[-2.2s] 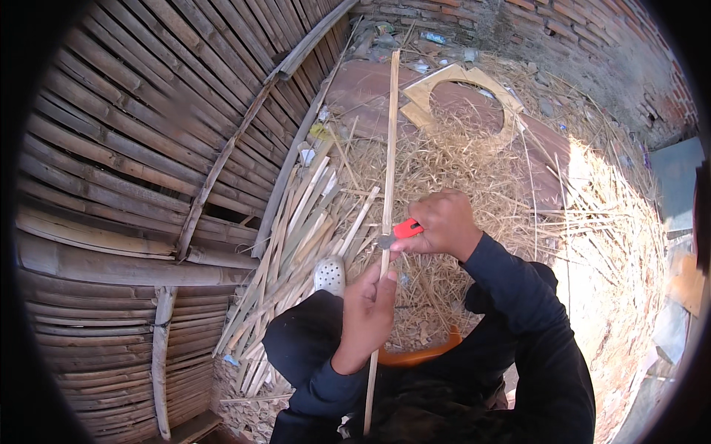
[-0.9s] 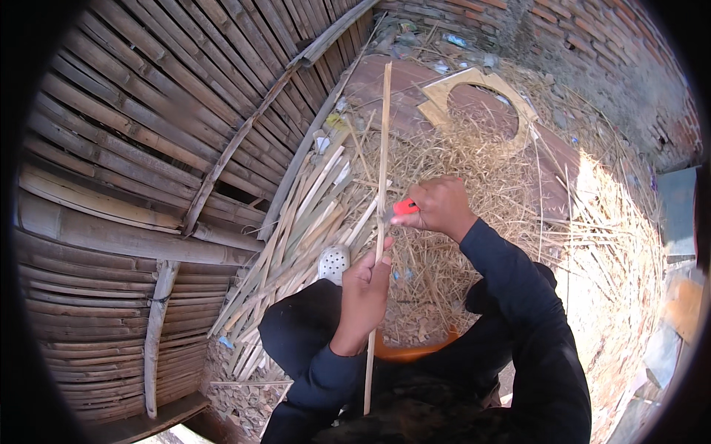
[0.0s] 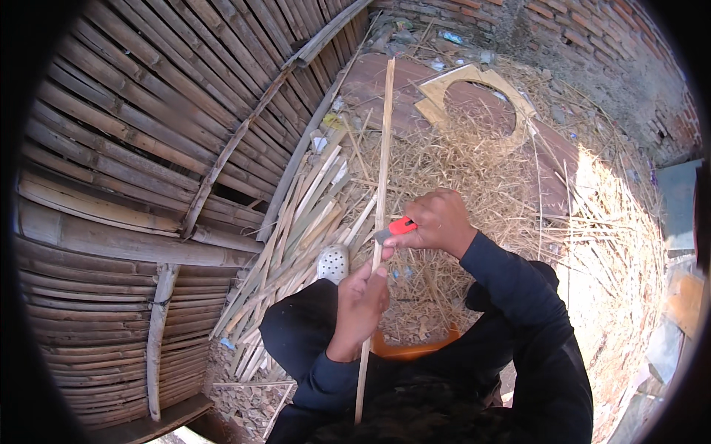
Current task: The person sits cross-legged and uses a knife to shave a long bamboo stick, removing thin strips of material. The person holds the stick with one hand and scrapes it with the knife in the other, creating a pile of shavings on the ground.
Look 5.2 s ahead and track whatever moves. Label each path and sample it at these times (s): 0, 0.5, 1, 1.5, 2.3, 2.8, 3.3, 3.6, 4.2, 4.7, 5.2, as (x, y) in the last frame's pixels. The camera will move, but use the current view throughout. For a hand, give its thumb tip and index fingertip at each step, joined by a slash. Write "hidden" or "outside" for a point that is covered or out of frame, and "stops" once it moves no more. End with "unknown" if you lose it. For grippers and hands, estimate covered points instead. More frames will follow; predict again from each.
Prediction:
long bamboo stick: (379, 228) (378, 238) (386, 225) (386, 240) (461, 264) (426, 243) (420, 212) (402, 212) (406, 227) (382, 215) (391, 231)
red utility knife: (401, 226) (454, 160) (405, 230) (403, 223) (445, 183) (472, 156) (464, 161) (426, 215) (457, 135) (403, 219) (430, 162)
left hand: (383, 269)/(389, 251) (384, 271)/(392, 253) (390, 273)/(387, 249) (391, 286)/(392, 260) (408, 345)/(418, 323) (404, 299)/(414, 298) (423, 229)/(430, 243) (406, 235)/(409, 242) (401, 253)/(400, 262) (388, 244)/(390, 249) (396, 255)/(390, 263)
right hand: (388, 245)/(420, 219) (435, 159)/(459, 171) (391, 244)/(425, 227) (392, 222)/(426, 212) (533, 112)/(529, 139) (450, 149)/(443, 172) (446, 159)/(456, 179) (408, 230)/(441, 221) (434, 140)/(460, 150) (386, 239)/(420, 219) (408, 178)/(440, 175)

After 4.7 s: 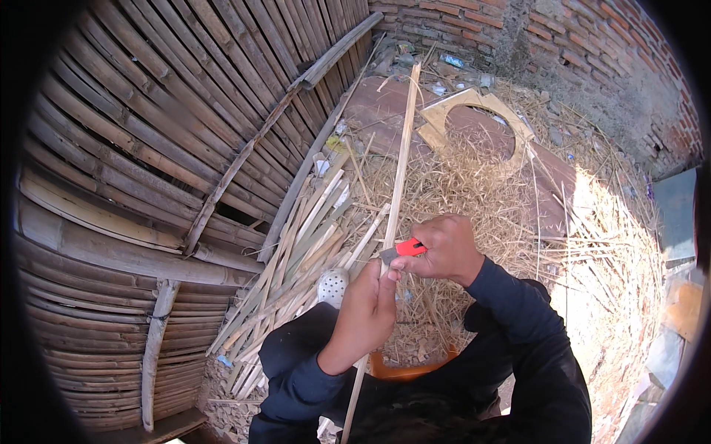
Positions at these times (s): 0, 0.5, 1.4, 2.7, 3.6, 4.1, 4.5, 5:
long bamboo stick: (389, 244) (397, 259) (422, 284) (411, 278) (386, 258) (374, 243) (397, 246) (435, 282)
red utility knife: (409, 248) (434, 191) (484, 149) (443, 181) (414, 245) (430, 244) (419, 245) (496, 146)
left hand: (395, 272)/(396, 276) (402, 282)/(396, 289) (416, 334)/(409, 336) (415, 310)/(416, 319) (391, 298)/(391, 269) (379, 293)/(375, 262) (399, 298)/(397, 268) (424, 334)/(431, 307)
right hand: (392, 266)/(424, 247) (413, 207)/(444, 204) (479, 142)/(493, 159) (423, 198)/(451, 206) (396, 255)/(433, 240) (405, 262)/(436, 249) (400, 263)/(434, 245) (483, 140)/(500, 161)

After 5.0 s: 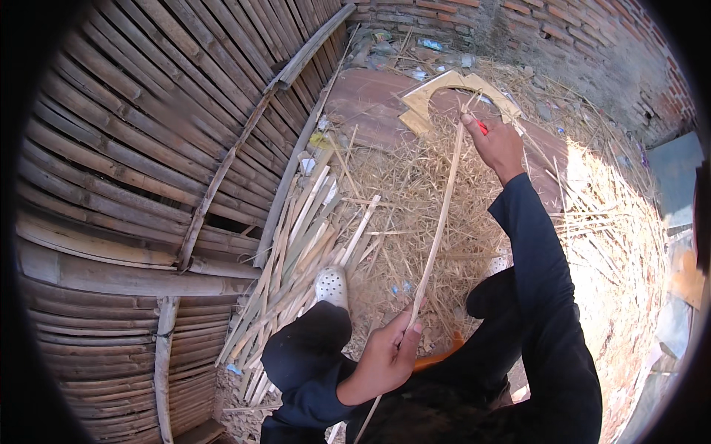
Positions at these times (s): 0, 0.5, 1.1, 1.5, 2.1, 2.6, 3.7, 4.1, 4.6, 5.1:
long bamboo stick: (427, 275) (369, 262) (374, 254) (377, 253) (411, 284) (372, 270) (381, 256) (404, 273) (362, 273) (369, 262)
red utility knife: (480, 127) (408, 246) (396, 255) (396, 262) (472, 130) (403, 258) (410, 212) (451, 148) (431, 198) (392, 267)
left hand: (420, 330)/(424, 301) (376, 308)/(367, 275) (378, 307)/(366, 275) (378, 311)/(368, 281) (404, 339)/(401, 302) (376, 313)/(371, 280) (380, 308)/(371, 278) (392, 330)/(389, 301) (370, 323)/(369, 294) (378, 316)/(373, 282)
right hand: (466, 122)/(487, 142) (394, 255)/(426, 243) (381, 276)/(412, 250) (381, 273)/(412, 250) (463, 118)/(478, 143) (387, 272)/(417, 256) (393, 225)/(425, 213) (436, 148)/(461, 160) (421, 202)/(448, 211) (377, 288)/(405, 266)

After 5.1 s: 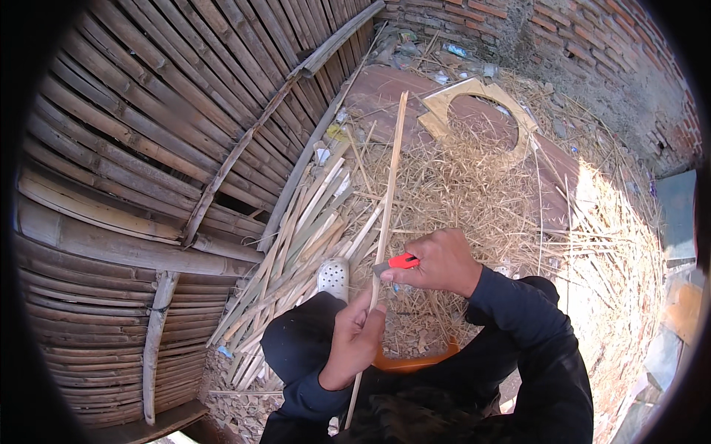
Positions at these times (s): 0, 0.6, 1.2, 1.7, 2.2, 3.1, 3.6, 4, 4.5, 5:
long bamboo stick: (381, 255) (389, 260) (393, 255) (407, 259) (417, 273) (397, 258) (393, 256) (397, 260) (395, 250) (421, 279)
red utility knife: (402, 262) (425, 208) (416, 257) (441, 201) (458, 160) (417, 273) (411, 258) (409, 274) (412, 252) (466, 161)
left hand: (384, 309)/(382, 275) (390, 320)/(388, 281) (388, 323)/(385, 285) (403, 320)/(403, 289) (412, 332)/(414, 305) (388, 303)/(399, 285) (394, 305)/(394, 282) (392, 312)/(394, 290) (394, 313)/(393, 286) (412, 337)/(414, 309)
right hand: (386, 282)/(415, 263) (409, 215)/(441, 214) (402, 268)/(432, 252) (422, 213)/(454, 208) (445, 161)/(469, 168) (401, 288)/(436, 273) (400, 263)/(429, 246) (394, 286)/(425, 267) (398, 265)/(428, 243) (449, 163)/(473, 173)

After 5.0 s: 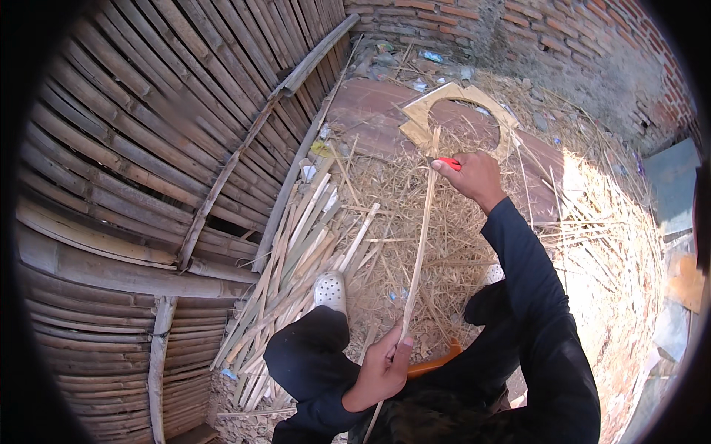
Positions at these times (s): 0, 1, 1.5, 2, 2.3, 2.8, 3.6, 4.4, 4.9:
long bamboo stick: (414, 283) (379, 269) (385, 266) (402, 269) (415, 278) (422, 289) (392, 271) (402, 275) (420, 286)
red utility knife: (449, 163) (404, 277) (411, 251) (430, 200) (447, 169) (522, 141) (416, 280) (429, 216) (456, 165)
left hand: (411, 340)/(411, 313) (380, 313)/(398, 307) (386, 309)/(402, 306) (400, 318)/(417, 317) (409, 328)/(425, 326) (415, 339)/(430, 340) (395, 317)/(402, 304) (406, 323)/(412, 310) (415, 340)/(422, 326)
right hand: (432, 167)/(457, 175) (392, 298)/(423, 276) (396, 274)/(430, 250) (414, 206)/(443, 202) (433, 173)/(456, 174) (515, 141)/(525, 169) (403, 297)/(426, 280) (415, 226)/(446, 218) (440, 167)/(466, 176)

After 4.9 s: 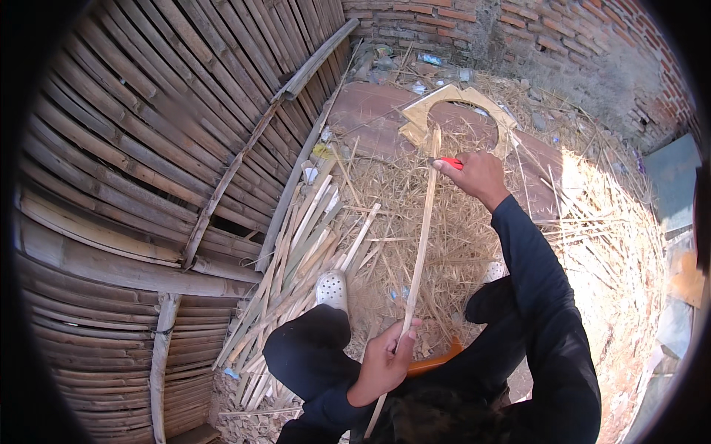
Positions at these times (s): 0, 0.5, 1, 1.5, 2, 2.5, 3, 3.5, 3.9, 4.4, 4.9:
long bamboo stick: (417, 280) (387, 275) (386, 265) (385, 259) (398, 269) (417, 275) (419, 272) (404, 248) (394, 243) (383, 245) (382, 242)
red utility knife: (451, 163) (467, 169) (409, 273) (408, 263) (425, 218) (452, 160) (498, 150) (439, 219) (421, 241) (411, 233) (402, 247)
left hand: (412, 333)/(419, 320) (386, 323)/(399, 311) (380, 309)/(396, 300) (385, 301)/(399, 295) (395, 309)/(409, 302) (408, 327)/(423, 320) (407, 340)/(423, 341) (404, 277)/(413, 288) (400, 276)/(404, 281) (392, 282)/(393, 288) (385, 294)/(390, 279)
right hand: (435, 165)/(462, 174) (451, 168)/(474, 188) (396, 293)/(424, 275) (397, 285)/(427, 259) (409, 236)/(437, 223) (435, 169)/(459, 169) (487, 142)/(502, 169) (419, 235)/(444, 230) (406, 259)/(437, 244) (395, 238)/(427, 224) (388, 260)/(419, 246)

